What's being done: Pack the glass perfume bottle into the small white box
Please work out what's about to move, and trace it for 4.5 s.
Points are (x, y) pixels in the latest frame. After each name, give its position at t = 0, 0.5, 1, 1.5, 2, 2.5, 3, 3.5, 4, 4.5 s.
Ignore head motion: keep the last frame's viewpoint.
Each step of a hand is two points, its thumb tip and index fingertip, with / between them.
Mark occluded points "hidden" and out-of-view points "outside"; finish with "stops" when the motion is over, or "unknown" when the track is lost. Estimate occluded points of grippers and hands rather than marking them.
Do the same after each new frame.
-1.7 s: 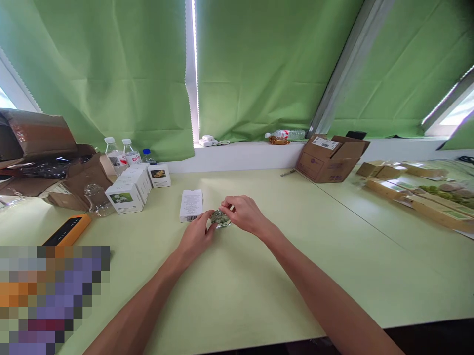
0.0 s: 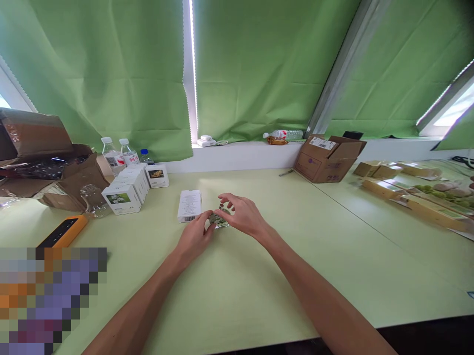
right hand: (218, 211)/(220, 204) (219, 207)/(223, 212) (223, 202)/(219, 204) (220, 205)/(222, 211) (218, 204)/(227, 212) (218, 205)/(228, 212) (218, 206)/(229, 212) (219, 208)/(229, 213) (217, 210)/(227, 213) (243, 188)/(238, 195)

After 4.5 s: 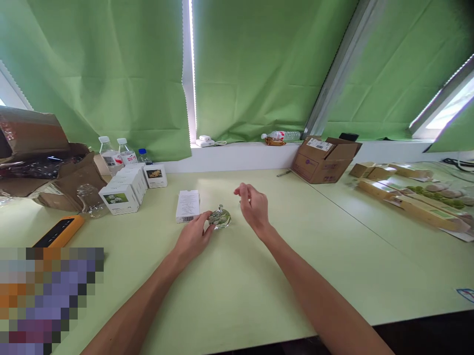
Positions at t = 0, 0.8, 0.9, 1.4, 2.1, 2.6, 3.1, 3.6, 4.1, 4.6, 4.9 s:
small silver spray cap: hidden hidden (236, 194) (224, 199) (221, 206) stops
right hand: (241, 188)/(236, 196) (234, 199)/(235, 195) (233, 197)/(232, 192) (224, 204)/(221, 197) (223, 207)/(219, 205) (222, 205)/(222, 211) stops

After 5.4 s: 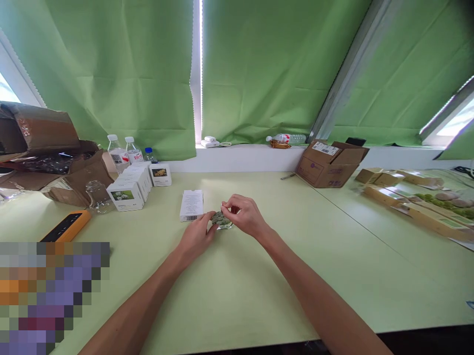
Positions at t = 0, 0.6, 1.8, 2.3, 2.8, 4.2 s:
round glass perfume bottle: (221, 220) (221, 219) (230, 210) stops
small silver spray cap: (224, 206) (224, 205) (232, 198) stops
left hand: (216, 226)/(218, 217) (216, 226)/(217, 217) (204, 218)/(193, 209) (200, 216)/(188, 209) (201, 219)/(187, 206) (193, 206)/(190, 199)
right hand: (225, 207)/(228, 215) (224, 207)/(225, 211) (229, 204)/(234, 211) (230, 204)/(235, 211) (230, 204)/(235, 211) (230, 202)/(235, 205)

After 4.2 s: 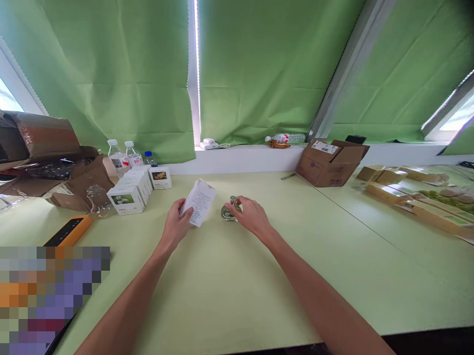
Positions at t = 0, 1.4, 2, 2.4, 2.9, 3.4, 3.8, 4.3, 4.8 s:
small white box: (199, 203) (207, 214) stops
left hand: (192, 208)/(189, 201) (206, 219)/(203, 209) (198, 204)/(199, 202) (194, 205)/(195, 204) (199, 208)/(198, 197) (201, 208)/(197, 194) (202, 210)/(197, 193) (203, 211)/(195, 193) (205, 215)/(186, 191)
right hand: (230, 204)/(234, 207) (223, 211)/(220, 201) (222, 215)/(217, 211) (223, 217)/(215, 210) (219, 219)/(214, 207) (219, 219)/(213, 203) (230, 206)/(224, 192) (227, 208)/(233, 197) (230, 214)/(235, 212)

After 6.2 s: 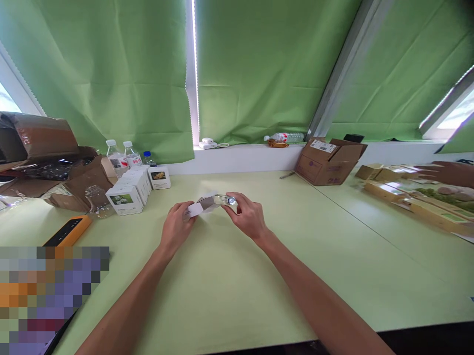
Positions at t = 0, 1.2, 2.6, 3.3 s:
round glass perfume bottle: (225, 201) (215, 212) (208, 218) (207, 218)
small white box: (204, 206) (200, 211) stops
small silver spray cap: (232, 201) (227, 215) (218, 221) (216, 221)
left hand: (194, 215)/(195, 205) (199, 218)/(196, 205) (202, 222)/(199, 208) (201, 223)/(198, 208)
right hand: (226, 205)/(228, 196) (217, 218)/(215, 207) (214, 223)/(208, 213) (214, 224)/(209, 215)

